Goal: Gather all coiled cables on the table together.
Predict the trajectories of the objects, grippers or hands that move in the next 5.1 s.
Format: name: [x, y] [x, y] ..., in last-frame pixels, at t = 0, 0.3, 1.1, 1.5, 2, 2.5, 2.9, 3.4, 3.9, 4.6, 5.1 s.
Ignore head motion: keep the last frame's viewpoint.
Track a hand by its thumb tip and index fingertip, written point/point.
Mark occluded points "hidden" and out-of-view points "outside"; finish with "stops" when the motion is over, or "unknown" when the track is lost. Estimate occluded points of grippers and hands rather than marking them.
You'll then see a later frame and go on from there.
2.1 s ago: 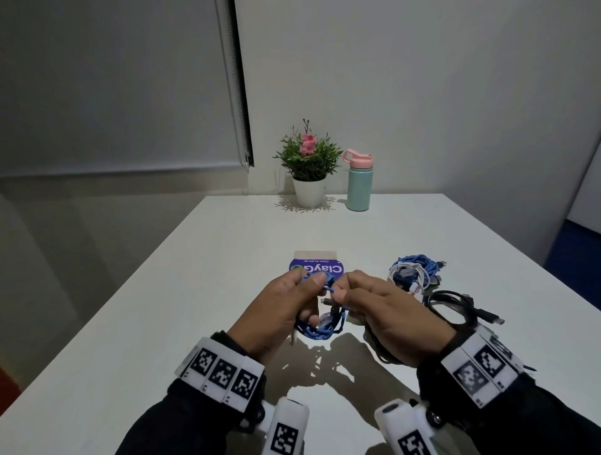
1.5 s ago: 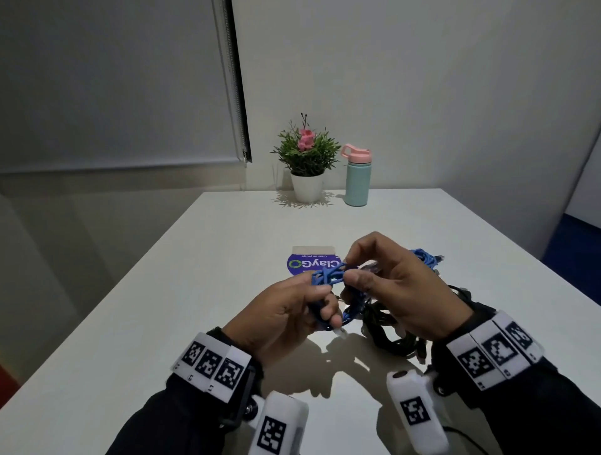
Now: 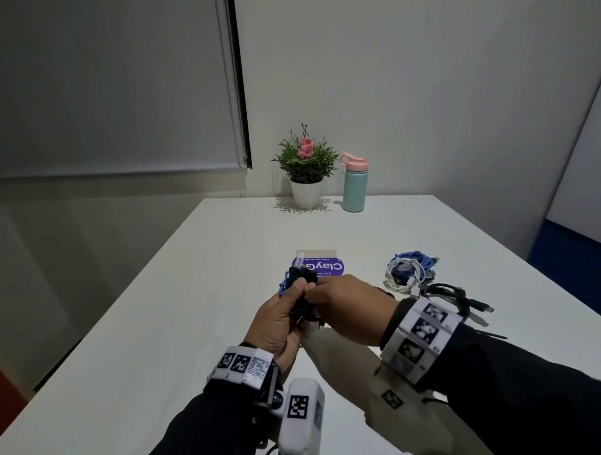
thick black coiled cable: [302, 293] [318, 302] [316, 309] [321, 314] [326, 308] [320, 306] [319, 305] [317, 304] [317, 316] stops
black coiled USB cable: hidden [358, 297] [331, 282] [311, 285] [328, 292] [324, 291] [323, 296] [321, 294] hidden hidden hidden
white coiled cable: [404, 275] [404, 275] [404, 275] [404, 275] [404, 275] [390, 257] [335, 272] [321, 252] [316, 278] [319, 284] [301, 274]
blue coiled cable: [413, 261] [413, 261] [413, 261] [413, 261] [413, 261] [413, 261] [413, 261] [413, 261] [413, 261] [373, 261] [323, 279]
left hand: [303, 282]/[315, 280] [303, 281]/[314, 284] [308, 281]/[320, 281] [326, 296]/[330, 294] [327, 295]/[328, 293] [322, 285]/[322, 289] [314, 285]/[322, 286] [316, 284]/[322, 285] [323, 287]/[322, 281] [329, 289]/[325, 283] [319, 283]/[321, 278]
right hand: [314, 306]/[308, 307] [369, 306]/[376, 301] [348, 277]/[333, 270] [328, 286]/[311, 285] [366, 261]/[368, 267] [398, 247]/[405, 250] [347, 290]/[353, 286] [345, 271]/[354, 264] [330, 311]/[324, 305] [384, 275]/[392, 270] [333, 299]/[329, 297]

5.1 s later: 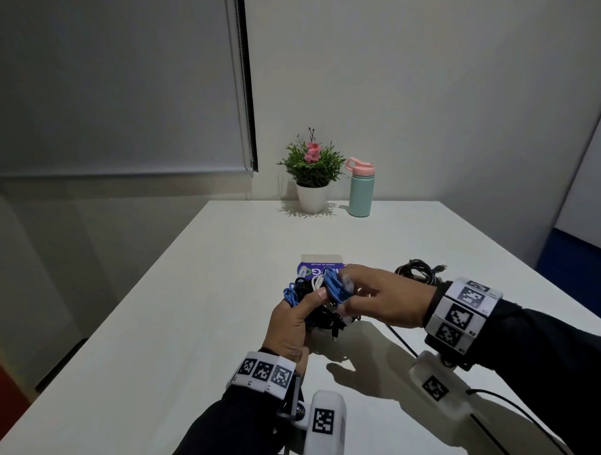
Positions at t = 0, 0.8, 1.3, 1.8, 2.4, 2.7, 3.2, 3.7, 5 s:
white coiled cable: [317, 282] [332, 285] [325, 283] [319, 285] [315, 287] [312, 287] [299, 290] [312, 285] [327, 290]
blue coiled cable: [336, 286] [342, 306] [339, 305] [336, 312] [335, 318] [335, 312] [329, 311] [334, 318] [338, 320]
thin black coiled cable: [413, 273] [413, 273] [398, 277] [345, 283] [348, 296] [344, 286] [337, 286] [332, 271] hidden
small black coiled cable: [423, 269] [423, 269] [423, 269] [423, 269] [423, 269] [412, 273] [355, 257] [332, 296] [342, 301]
black coiled HDMI cable: [445, 308] [445, 308] [445, 308] [445, 308] [445, 308] [445, 308] [445, 308] hidden [342, 267]
left hand: [327, 289]/[328, 284] [333, 297]/[332, 286] [333, 295]/[330, 287] [329, 287]/[325, 281] [331, 292]/[330, 284] [333, 292]/[330, 286] [330, 288]/[324, 279] [331, 275]/[322, 272] [334, 283]/[330, 276]
right hand: [341, 306]/[338, 303] [392, 263]/[389, 265] [396, 289]/[408, 288] [361, 310]/[346, 298] [363, 298]/[336, 293] [413, 269]/[410, 266] [367, 273]/[357, 256] [343, 298]/[317, 288] [340, 288]/[352, 287]

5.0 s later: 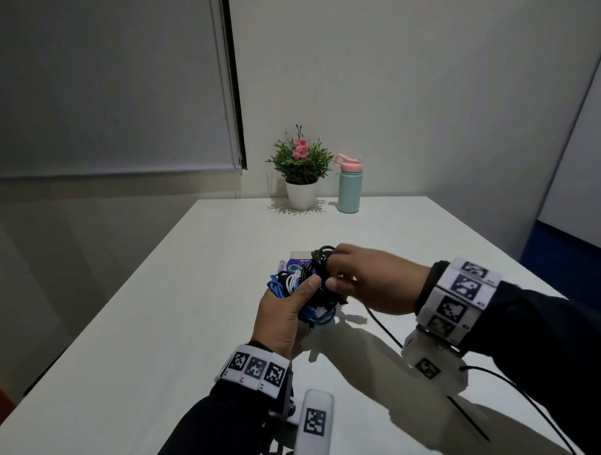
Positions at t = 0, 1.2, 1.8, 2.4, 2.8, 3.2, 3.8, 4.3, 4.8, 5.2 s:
blue coiled cable: [276, 285] [265, 282] [254, 278] [276, 267] [295, 272] [297, 275] [304, 283] [312, 284] [313, 286] [311, 278]
thick black coiled cable: hidden hidden hidden hidden [306, 272] [310, 281] [320, 294] [325, 294] stops
white coiled cable: [292, 281] [280, 281] [273, 280] [296, 270] [317, 270] [320, 271] [328, 282] [334, 281] stops
blue coiled cable: [317, 312] [305, 316] [296, 313] [312, 306] [330, 299] [332, 295] [339, 298] [345, 296] stops
small black coiled cable: [326, 296] [314, 300] hidden hidden hidden hidden hidden hidden hidden hidden
black coiled HDMI cable: [326, 262] [317, 269] [312, 270] [332, 268] [344, 275] [348, 279] [351, 282] [355, 280] [354, 279] [362, 281]
long black zip tie: [402, 348] [417, 365] [375, 231] [445, 249] [442, 265] [367, 269] hidden hidden hidden [450, 259]
left hand: [319, 278]/[317, 271] [307, 281]/[294, 278] [302, 276]/[276, 269] [326, 267]/[287, 259] [335, 273]/[327, 267] [333, 285]/[329, 275] [308, 298]/[321, 287] [317, 289]/[324, 277] [324, 298]/[329, 282] [307, 281]/[312, 276]
right hand: [325, 283]/[337, 282] [417, 359]/[407, 357] [384, 228]/[384, 233] [359, 266]/[357, 271] [362, 280]/[359, 285] [359, 279]/[360, 287] [356, 283]/[362, 289] [361, 285]/[361, 288] [353, 282]/[348, 284] [365, 281]/[372, 287]

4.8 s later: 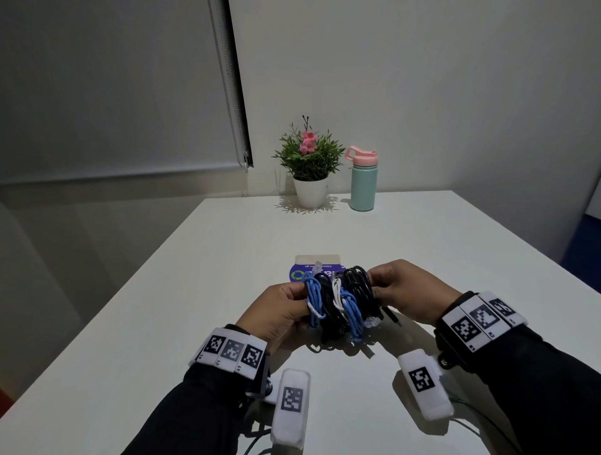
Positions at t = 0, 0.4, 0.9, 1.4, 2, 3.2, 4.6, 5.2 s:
blue coiled cable: [314, 299] [311, 290] [296, 301] [303, 304] [322, 308] [317, 316] stops
thick black coiled cable: [331, 310] [327, 312] [317, 311] [325, 313] [331, 330] [328, 338] [328, 339] [327, 343]
black coiled HDMI cable: [361, 292] [371, 294] [386, 302] [376, 304] [369, 308] [374, 316] [372, 321] [371, 316]
long black zip tie: hidden [481, 279] [400, 290] [356, 251] [347, 254] [339, 258] [340, 265] [339, 278]
left hand: [326, 314]/[332, 295] [307, 293]/[311, 289] [273, 276]/[270, 271] [297, 260]/[287, 255] [332, 269]/[332, 257] [326, 270]/[335, 271] [328, 275]/[330, 259] [338, 285]/[337, 283]
right hand: [360, 295]/[354, 298] [374, 294]/[383, 301] [413, 286]/[416, 291] [346, 262]/[350, 266] [343, 262]/[335, 263] [345, 261]/[339, 251] [335, 279]/[330, 280] [340, 261]/[354, 282]

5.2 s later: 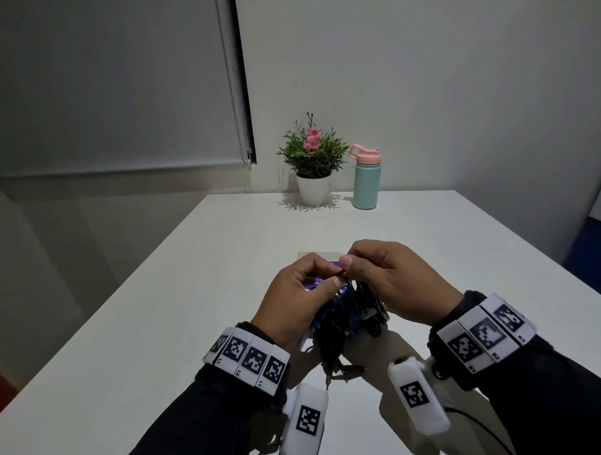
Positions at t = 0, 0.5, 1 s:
blue coiled cable: [317, 314] [319, 299] [316, 295]
black coiled HDMI cable: [373, 311] [385, 306] [378, 318]
long black zip tie: [342, 273] [350, 251] [365, 243]
left hand: [341, 280]/[339, 279] [331, 289]/[330, 286] [336, 289]/[332, 286]
right hand: [344, 256]/[357, 278] [354, 226]/[364, 244] [342, 243]/[341, 272]

